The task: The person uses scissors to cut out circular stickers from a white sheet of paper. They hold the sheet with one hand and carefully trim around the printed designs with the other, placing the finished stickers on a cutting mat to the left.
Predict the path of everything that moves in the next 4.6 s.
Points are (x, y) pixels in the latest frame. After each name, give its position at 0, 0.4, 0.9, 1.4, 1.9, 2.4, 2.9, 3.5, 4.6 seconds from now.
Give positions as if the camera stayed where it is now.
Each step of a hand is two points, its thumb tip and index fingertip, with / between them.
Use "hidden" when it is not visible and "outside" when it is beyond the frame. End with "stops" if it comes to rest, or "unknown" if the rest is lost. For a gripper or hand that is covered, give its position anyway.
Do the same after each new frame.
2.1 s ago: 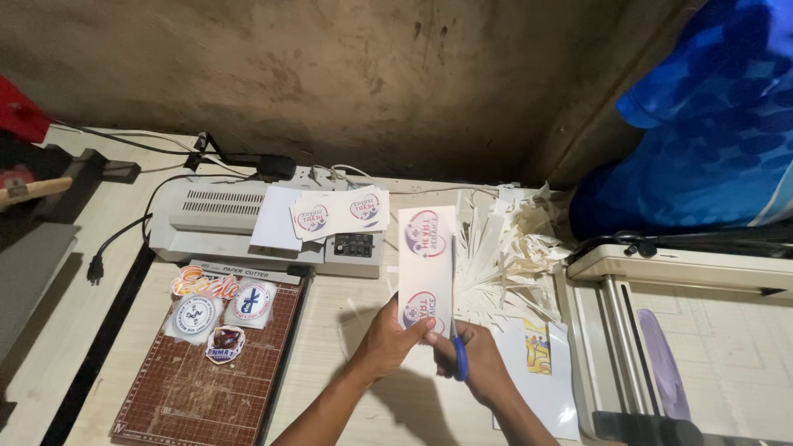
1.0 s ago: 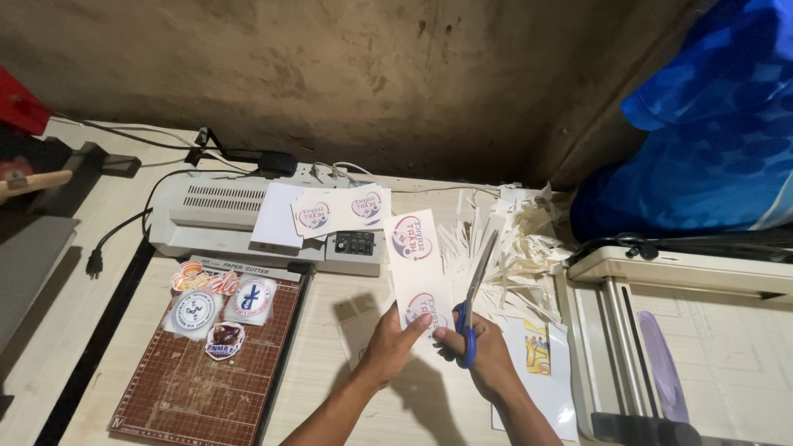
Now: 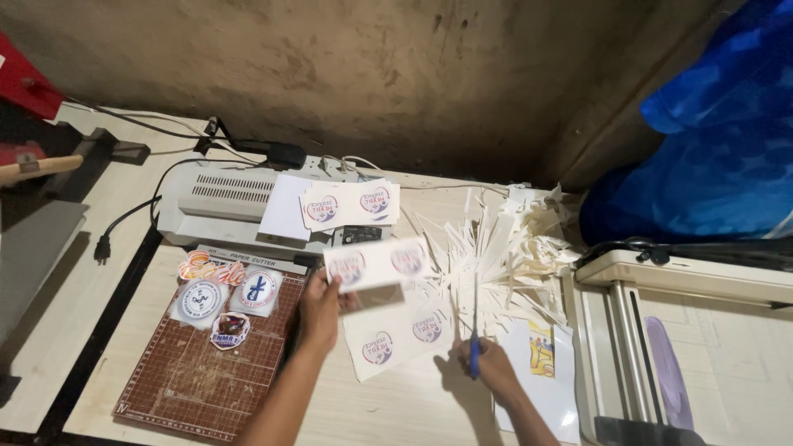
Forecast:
blue-handled scissors: (475, 328) (471, 334) (471, 333) (470, 335) (470, 335) (473, 334) (476, 336) (488, 318) (430, 350)
white sheet with two heart logos: (377, 264) (353, 205) (353, 212) stops
white sheet with two heart logos: (400, 337) (400, 337) (400, 337) (400, 337) (401, 335) (408, 334) (411, 329) (413, 324) (360, 295)
left hand: (338, 278)/(342, 274) (320, 219)/(323, 215) (366, 317)/(366, 317) (385, 370)/(384, 356) (383, 350)/(382, 352) (384, 349)/(378, 352) (382, 331)/(376, 332) (385, 321)/(377, 313) (405, 291)/(400, 278)
right hand: (455, 345)/(459, 354) (454, 350)/(458, 353) (454, 348)/(460, 360) (454, 351)/(458, 357) (455, 350)/(460, 361) (455, 351)/(460, 360) (457, 348)/(460, 361) (460, 338)/(469, 341) (410, 382)/(414, 380)

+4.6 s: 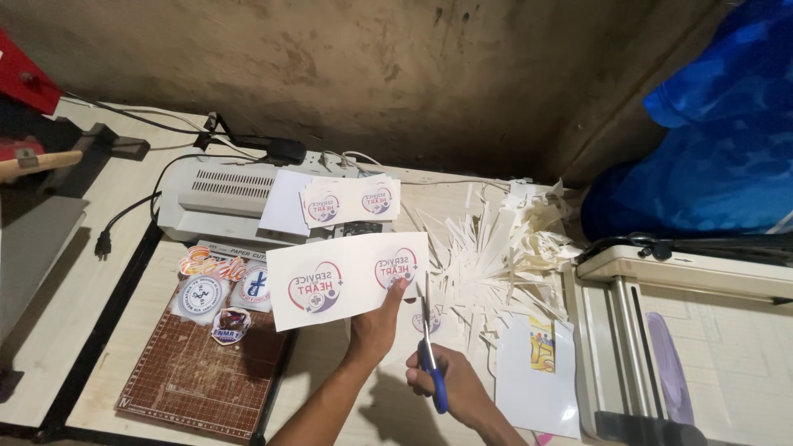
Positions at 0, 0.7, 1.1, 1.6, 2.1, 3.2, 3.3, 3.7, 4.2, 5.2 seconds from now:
blue-handled scissors: (428, 341) (436, 337) (454, 326) (476, 319) (502, 306) (437, 339) (437, 339) (437, 337) (443, 327) (454, 314)
white sheet with two heart logos: (351, 279) (362, 277) (384, 281) (413, 270) (443, 286) (400, 230) (402, 230) (403, 229) (420, 243) (425, 255)
left hand: (402, 281)/(398, 269) (414, 282)/(408, 269) (434, 297)/(430, 285) (460, 293)/(456, 281) (446, 331)/(453, 306) (408, 279)/(399, 259) (409, 279)/(400, 259) (410, 277)/(401, 256) (419, 292)/(413, 263) (427, 302)/(423, 277)
right hand: (408, 372)/(412, 370) (416, 359)/(424, 371) (432, 348)/(437, 360) (454, 339)/(457, 350) (470, 328)/(478, 331) (417, 370)/(422, 373) (419, 368)/(424, 373) (420, 363)/(426, 374) (423, 353)/(430, 363) (430, 329)/(432, 340)

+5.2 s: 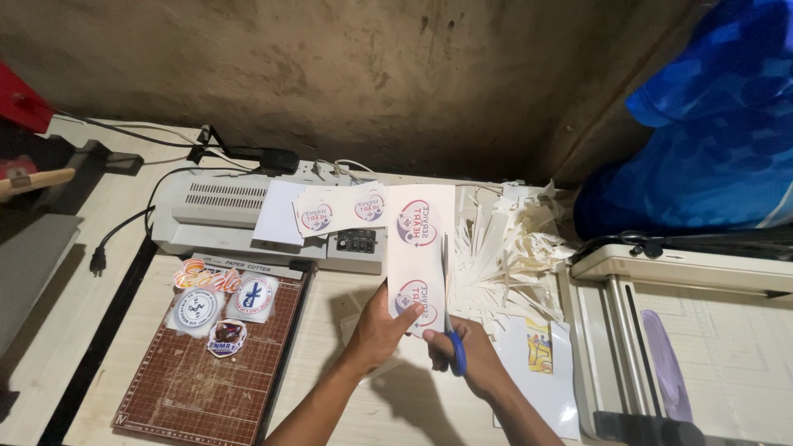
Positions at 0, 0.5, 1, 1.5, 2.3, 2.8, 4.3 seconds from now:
blue-handled scissors: (449, 316) (450, 314) (469, 309) (479, 310) (526, 272) (515, 280) (435, 337)
white sheet with two heart logos: (419, 259) (420, 259) (438, 281) (450, 283) (453, 320) (424, 285) (363, 277)
left hand: (421, 305)/(417, 280) (422, 306)/(418, 283) (437, 330)/(436, 303) (447, 329)/(449, 302) (433, 359)/(435, 319) (409, 330)/(413, 297) (415, 287)/(415, 280)
right hand: (425, 331)/(428, 342) (422, 325)/(427, 339) (445, 309)/(436, 310) (455, 308)/(449, 314) (496, 289)/(499, 298) (482, 298)/(484, 300) (415, 362)/(422, 375)

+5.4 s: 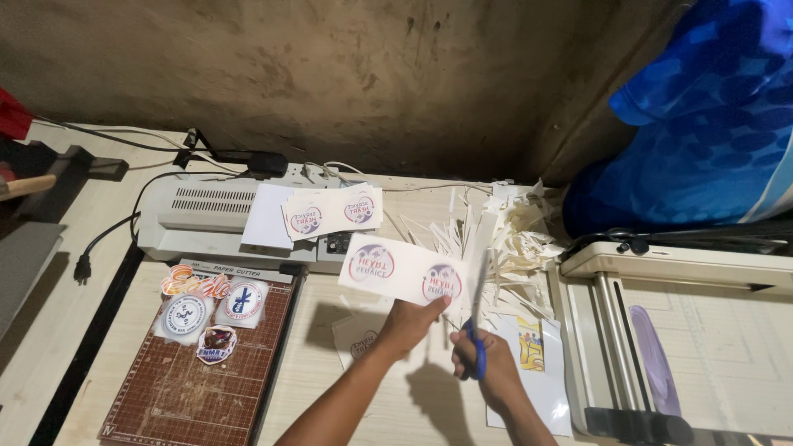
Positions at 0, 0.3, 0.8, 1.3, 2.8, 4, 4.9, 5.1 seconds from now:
blue-handled scissors: (475, 318) (480, 307) (459, 311) (420, 352) (427, 333) (446, 321) (493, 284) (505, 281)
white sheet with two heart logos: (404, 273) (422, 304) (414, 292) (367, 253) (395, 263) (417, 282) (437, 316) (435, 323)
left hand: (447, 299)/(446, 288) (433, 335)/(446, 309) (417, 315)/(412, 294) (381, 290)/(373, 270) (402, 308)/(394, 273) (419, 325)/(415, 289) (426, 357)/(425, 314) (405, 359)/(405, 317)
right hand: (453, 335)/(455, 343) (453, 333)/(460, 332) (432, 336)/(437, 340) (403, 384)/(407, 385) (405, 356)/(415, 371) (422, 329)/(421, 343) (469, 300)/(467, 302) (473, 299)/(476, 296)

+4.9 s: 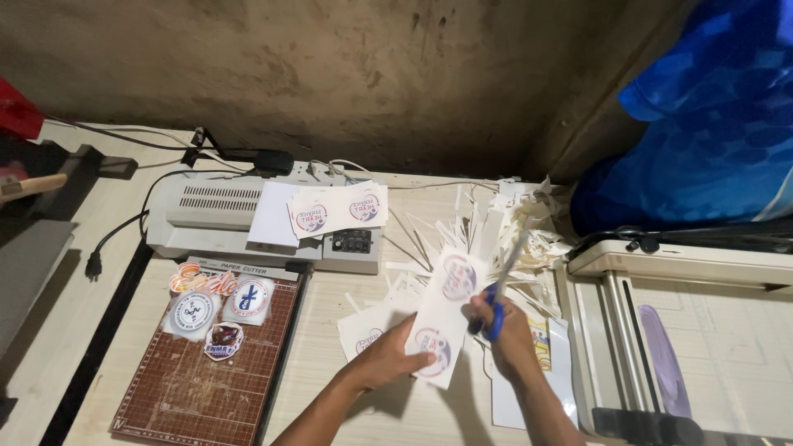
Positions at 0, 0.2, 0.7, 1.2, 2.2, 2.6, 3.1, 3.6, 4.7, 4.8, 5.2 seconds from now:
blue-handled scissors: (501, 284) (513, 280) (497, 295) (450, 344) (451, 348) (451, 346) (452, 348) (467, 347) (471, 342) stops
white sheet with two heart logos: (444, 316) (442, 323) (414, 300) (354, 233) (338, 215) stops
white sheet with two heart logos: (375, 328) (375, 328) (375, 328) (375, 328) (375, 328) (338, 361) (341, 357) (329, 353) (366, 370) (367, 370) (362, 365)
left hand: (433, 357)/(432, 314) (412, 359)/(411, 317) (367, 309)/(369, 306) (314, 249)/(319, 246) (371, 386)/(368, 358) (358, 367)/(359, 369) (365, 365)/(357, 370) (363, 357)/(358, 354) (379, 396)/(366, 387) (373, 392)/(366, 387) (363, 375)/(355, 370)
right hand: (476, 299)/(475, 302) (480, 298)/(484, 296) (469, 308)/(471, 309) (434, 365)/(443, 371) (434, 364)/(442, 373) (434, 365)/(442, 375) (435, 367)/(440, 373) (452, 349)/(443, 362) (452, 354)/(450, 357) (453, 351)/(450, 355) (446, 354)/(449, 354)

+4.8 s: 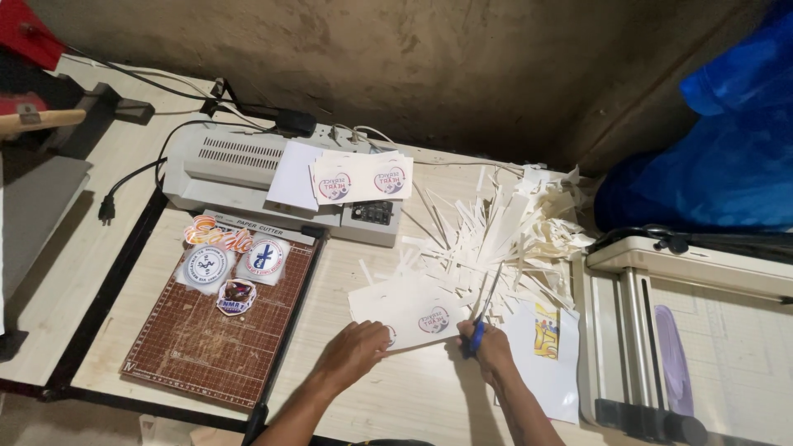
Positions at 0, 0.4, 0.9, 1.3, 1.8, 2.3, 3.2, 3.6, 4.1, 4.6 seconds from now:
blue-handled scissors: (483, 316) (484, 315) (479, 313) (478, 300) (458, 300) (442, 310) (460, 309) (472, 305) (514, 288) (486, 295)
white sheet with two heart logos: (408, 325) (408, 318) (422, 308) (406, 298) (368, 282) (367, 260) (391, 274) (407, 267) (432, 272) (427, 283)
left hand: (386, 354)/(380, 348) (377, 337)/(370, 331) (386, 338)/(382, 337) (425, 330)/(411, 302) (416, 290)/(415, 276) (423, 262)/(415, 245) (443, 283)/(442, 267) (457, 281)/(456, 269) (457, 321)/(462, 293) (429, 289)/(434, 281)
right hand: (464, 324)/(461, 328) (459, 326)/(461, 327) (462, 330)/(466, 338) (456, 324)/(458, 328) (435, 324)/(437, 321) (422, 341)/(427, 343) (438, 327)/(446, 341) (451, 323)/(456, 338) (488, 303)/(484, 302) (457, 316)/(464, 315)

